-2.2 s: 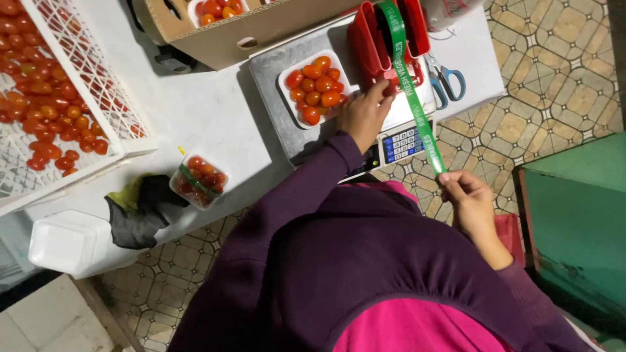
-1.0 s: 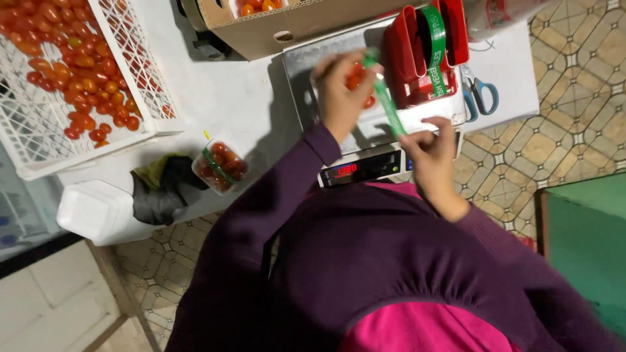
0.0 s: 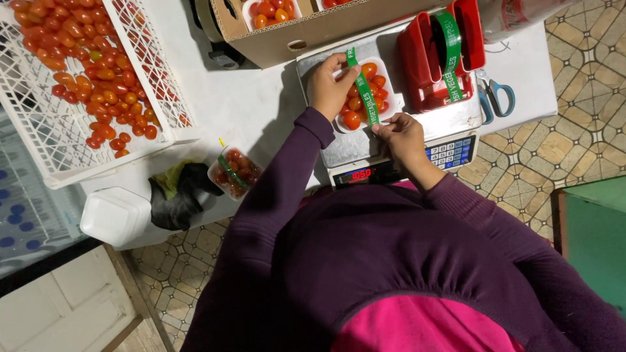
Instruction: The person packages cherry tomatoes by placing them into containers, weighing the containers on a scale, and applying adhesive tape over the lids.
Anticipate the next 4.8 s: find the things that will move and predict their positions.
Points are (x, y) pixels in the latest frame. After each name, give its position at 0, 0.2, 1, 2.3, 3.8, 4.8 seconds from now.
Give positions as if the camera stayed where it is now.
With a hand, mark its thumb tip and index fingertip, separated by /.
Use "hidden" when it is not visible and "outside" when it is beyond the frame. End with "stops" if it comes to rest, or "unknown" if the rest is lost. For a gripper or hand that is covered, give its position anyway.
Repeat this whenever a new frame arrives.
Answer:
white tray of cherry tomatoes: (235, 173) (235, 173) (235, 173) (235, 173) (227, 184) (236, 181)
white tray of cherry tomatoes: (364, 95) (364, 95) (376, 136) (300, 155) (237, 120) (237, 120)
white tray of cherry tomatoes: hidden hidden hidden (300, 9) (331, 31) (360, 108)
green printed tape strip: (364, 88) (363, 86) (366, 152) (298, 157) (232, 117) (232, 117)
left hand: (358, 67)/(351, 61) (357, 67)/(351, 59) (333, 116)/(332, 106) (257, 155)/(286, 151) (248, 173)/(235, 165) (440, 120)/(440, 103)
right hand: (374, 125)/(388, 125) (372, 123)/(388, 128) (407, 174)/(423, 138) (342, 158)/(330, 138) (374, 52)/(362, 28) (459, 89)/(458, 94)

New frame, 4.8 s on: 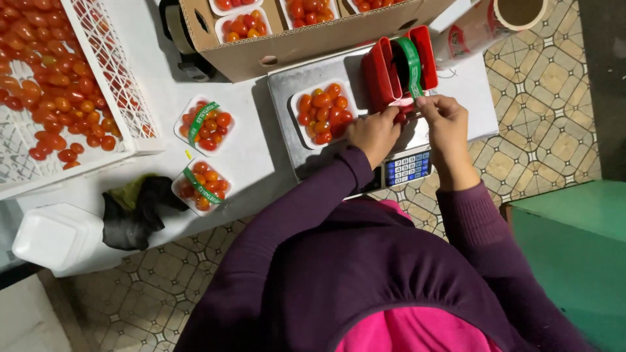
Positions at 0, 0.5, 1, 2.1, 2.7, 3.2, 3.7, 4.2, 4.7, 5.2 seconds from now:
white tray of cherry tomatoes: (324, 113) (324, 113) (324, 113) (324, 113) (324, 113) (324, 113) (336, 147) (323, 185) (233, 226) (234, 186)
green printed tape strip: (417, 95) (426, 147) (424, 154) (342, 115) (327, 114) (326, 112) (324, 162) (312, 206) (224, 237) (235, 188)
left hand: (398, 127)/(397, 112) (403, 124)/(400, 110) (428, 123)/(414, 123) (333, 90)/(326, 81) (320, 93)/(313, 85) (321, 93)/(313, 85) (313, 114)/(310, 110) (290, 159)/(309, 167) (211, 206)/(223, 211) (207, 155)/(223, 156)
right hand: (411, 97)/(411, 102) (438, 195)/(438, 198) (426, 190)/(426, 191) (357, 145)/(375, 142) (342, 147)/(358, 144) (336, 142)/(343, 148) (358, 183)/(369, 182) (364, 209)/(371, 176) (258, 164)/(242, 174) (230, 180)/(240, 170)

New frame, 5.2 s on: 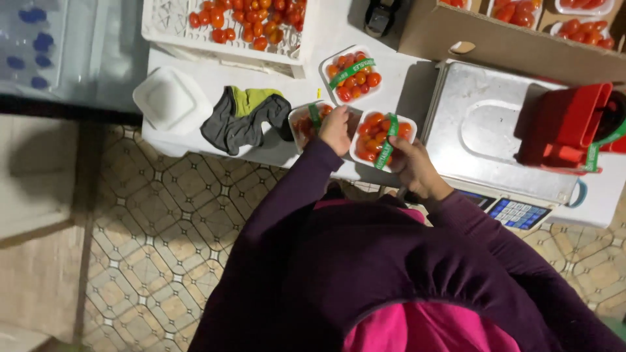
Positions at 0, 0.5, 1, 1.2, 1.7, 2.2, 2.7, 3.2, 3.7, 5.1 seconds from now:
white tray of cherry tomatoes: (311, 124) (311, 124) (319, 128) (324, 129) (316, 148) (329, 126) (332, 120) stops
white tray of cherry tomatoes: (352, 75) (349, 50) stops
white tray of cherry tomatoes: (382, 140) (381, 119) (372, 105) (371, 96) (339, 79) stops
white tray of cherry tomatoes: hidden hidden hidden hidden hidden hidden outside outside (492, 81) (486, 118)
green printed tape strip: (351, 70) (351, 45) stops
green printed tape strip: (388, 142) (379, 120) (373, 105) (372, 98) (337, 87) (341, 94) stops
left hand: (345, 101)/(347, 110) (337, 68)/(338, 71) (293, 130)/(286, 131) (296, 124)/(297, 127) (292, 154)/(300, 152) (326, 156)/(325, 140) (321, 154)/(304, 145) (285, 170)/(290, 172) (288, 152)/(296, 157) (555, 169)/(554, 156)
right hand: (384, 132)/(385, 129) (384, 110)/(390, 123) (401, 114)/(394, 115) (398, 110)/(394, 108) (350, 106)/(358, 93) outside outside outside (521, 94)/(517, 93) (567, 250)/(562, 257)

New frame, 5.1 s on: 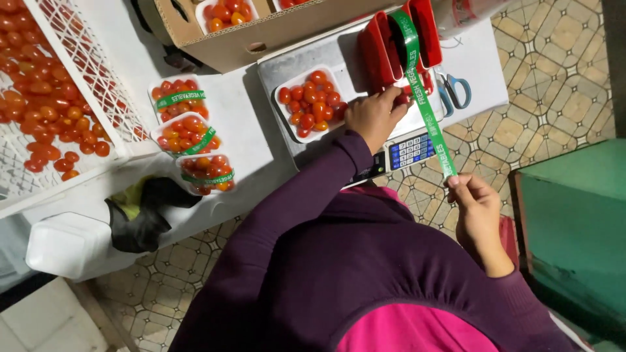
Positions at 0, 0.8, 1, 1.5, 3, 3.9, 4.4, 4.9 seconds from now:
white tray of cherry tomatoes: (310, 103) (310, 103) (310, 103) (310, 103) (310, 103) (315, 170) (253, 180) (234, 95)
green printed tape strip: (435, 135) (425, 147) (422, 132) (320, 103) (329, 103) (321, 169) (256, 182) (232, 95)
left hand: (404, 107)/(399, 93) (415, 113)/(409, 117) (420, 103)/(416, 92) (307, 81)/(297, 72) (311, 70)/(309, 64) (290, 159)/(298, 163) (231, 177)/(245, 167) (217, 217)/(225, 204)
right hand: (450, 178)/(450, 186) (434, 172)/(437, 174) (425, 161)/(429, 159) (341, 138)/(353, 124) (341, 132)/(352, 132) (344, 169)/(348, 128) (239, 172)/(246, 159) (220, 85)/(234, 65)

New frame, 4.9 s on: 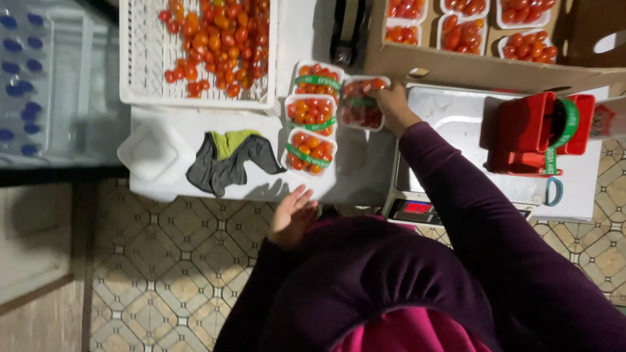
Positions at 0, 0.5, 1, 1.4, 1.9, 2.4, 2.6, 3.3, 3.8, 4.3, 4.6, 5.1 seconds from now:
white tray of cherry tomatoes: (364, 103) (355, 112) stops
white tray of cherry tomatoes: (402, 35) (402, 35) (393, 51) (390, 42) (501, 77) (445, 149) (440, 150) stops
green printed tape strip: (362, 102) (353, 112) stops
green printed tape strip: hidden hidden hidden hidden hidden hidden hidden (553, 190) (523, 214) (521, 220) (527, 218) (453, 151)
left hand: (296, 195)/(304, 188) (303, 196)/(302, 189) (306, 199)/(306, 192) (298, 184)/(299, 188) (307, 179)/(304, 183) (311, 204)/(300, 194) (355, 208)/(350, 196) (516, 188)/(512, 175) (525, 199)/(511, 190) (529, 192)/(513, 189) (542, 190)/(536, 186) (453, 126)/(450, 119)
right hand: (360, 90)/(376, 80) (388, 58)/(382, 58) (407, 42)/(407, 42) (401, 23)/(399, 24) (521, 82)/(518, 74) (474, 122)/(469, 117) (540, 166)/(545, 158) (554, 207)/(551, 215) (520, 255)/(516, 261) (513, 251)/(517, 249) (512, 249)/(535, 245) (453, 187)/(471, 191)

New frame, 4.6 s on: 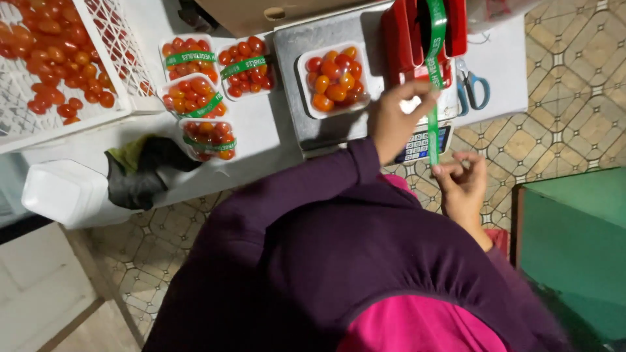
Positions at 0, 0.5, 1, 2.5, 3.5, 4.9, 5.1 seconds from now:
white tray of cherry tomatoes: (334, 79) (334, 79) (334, 79) (313, 146) (256, 98) (271, 103) (271, 103)
green printed tape strip: (433, 129) (340, 78) (338, 80) (330, 143) (265, 105) (271, 111) (271, 111)
left hand: (433, 95)/(428, 92) (331, 50)/(325, 42) (329, 51)/(325, 49) (258, 129)/(289, 137) (228, 185)/(242, 175) (242, 169)/(243, 169) (259, 169)/(257, 164)
right hand: (432, 165)/(454, 154) (351, 120)/(370, 119) (343, 116)/(368, 106) (340, 175)/(346, 115) (241, 127)/(230, 87) outside outside

